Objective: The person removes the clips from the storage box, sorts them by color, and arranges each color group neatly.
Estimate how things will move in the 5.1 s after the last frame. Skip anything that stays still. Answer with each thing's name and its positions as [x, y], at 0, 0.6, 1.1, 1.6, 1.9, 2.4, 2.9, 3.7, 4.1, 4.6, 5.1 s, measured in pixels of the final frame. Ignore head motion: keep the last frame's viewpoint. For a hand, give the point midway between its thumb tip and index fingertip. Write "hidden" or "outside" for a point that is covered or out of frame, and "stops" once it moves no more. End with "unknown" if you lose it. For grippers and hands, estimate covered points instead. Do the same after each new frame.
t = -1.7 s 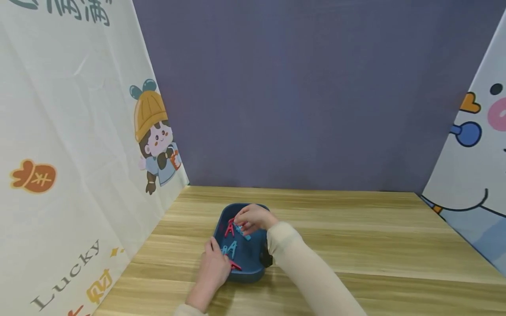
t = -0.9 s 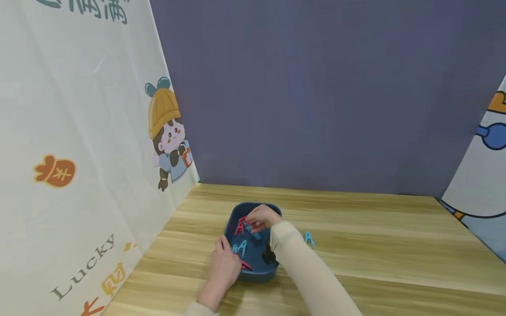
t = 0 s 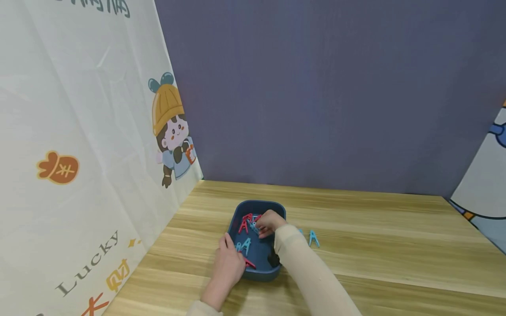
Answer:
blue clothespin: [258, 231] [256, 232] [255, 231] [254, 229] [253, 226] [254, 220] [257, 216] [269, 213] [277, 212] [285, 210] [294, 210]
right hand: [258, 229] [256, 231] [257, 231] [257, 230] [255, 227] [257, 220] [259, 216] [273, 212] [280, 210] [289, 209] [297, 209]

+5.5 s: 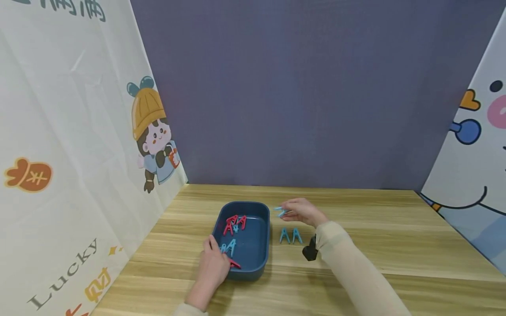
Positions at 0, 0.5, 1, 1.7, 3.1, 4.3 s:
blue clothespin: [282, 212] [287, 209] [296, 212] [305, 218] [309, 233] [309, 235]
right hand: [284, 208] [289, 208] [298, 210] [307, 216] [311, 232] [311, 223]

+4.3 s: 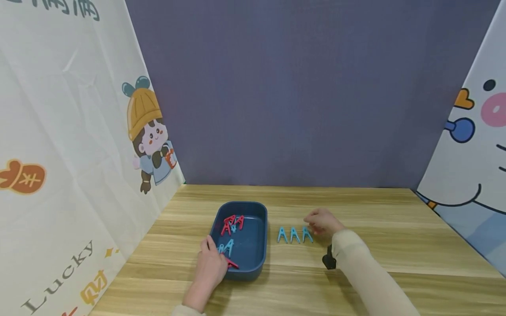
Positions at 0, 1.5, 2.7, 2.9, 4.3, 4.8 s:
blue clothespin: [233, 228] [233, 228] [233, 228] [233, 228] [227, 228] [221, 230]
red clothespin: [226, 228] [226, 228] [226, 228] [226, 228] [226, 228] [219, 236]
right hand: [308, 222] [254, 205] [231, 221] [232, 224] [230, 227] [225, 230]

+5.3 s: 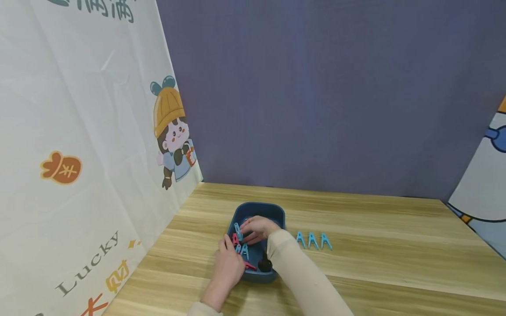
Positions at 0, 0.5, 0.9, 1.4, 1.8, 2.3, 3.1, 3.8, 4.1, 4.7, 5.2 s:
blue clothespin: [238, 231] [239, 230] [242, 220] [252, 210] [257, 209] [262, 210] [276, 211] [281, 212] [285, 214] [291, 216] [299, 215]
right hand: [241, 233] [241, 232] [245, 222] [256, 213] [261, 211] [268, 209] [283, 208] [290, 209] [292, 211] [300, 213] [307, 212]

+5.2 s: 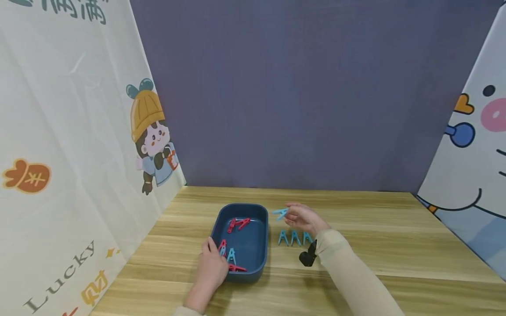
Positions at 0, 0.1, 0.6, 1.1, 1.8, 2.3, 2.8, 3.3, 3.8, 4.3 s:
blue clothespin: [281, 213] [282, 213] [288, 215] [294, 218] [303, 219] [310, 222] [314, 224] [317, 226] [319, 229] [320, 231]
right hand: [289, 210] [290, 210] [295, 213] [299, 213] [306, 214] [312, 215] [315, 217] [317, 220] [319, 222] [321, 224]

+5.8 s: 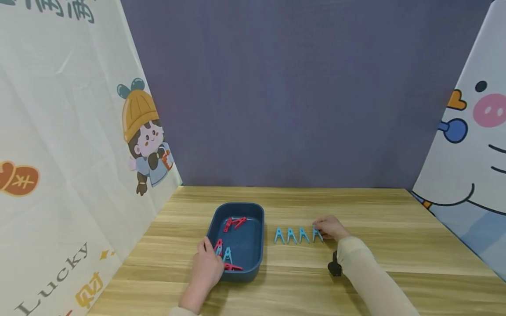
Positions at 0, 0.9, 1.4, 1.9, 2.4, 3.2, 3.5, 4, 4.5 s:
right hand: [318, 228] [318, 230] [318, 214] [307, 204] [288, 202] [262, 207] [252, 213] [239, 215] [232, 222]

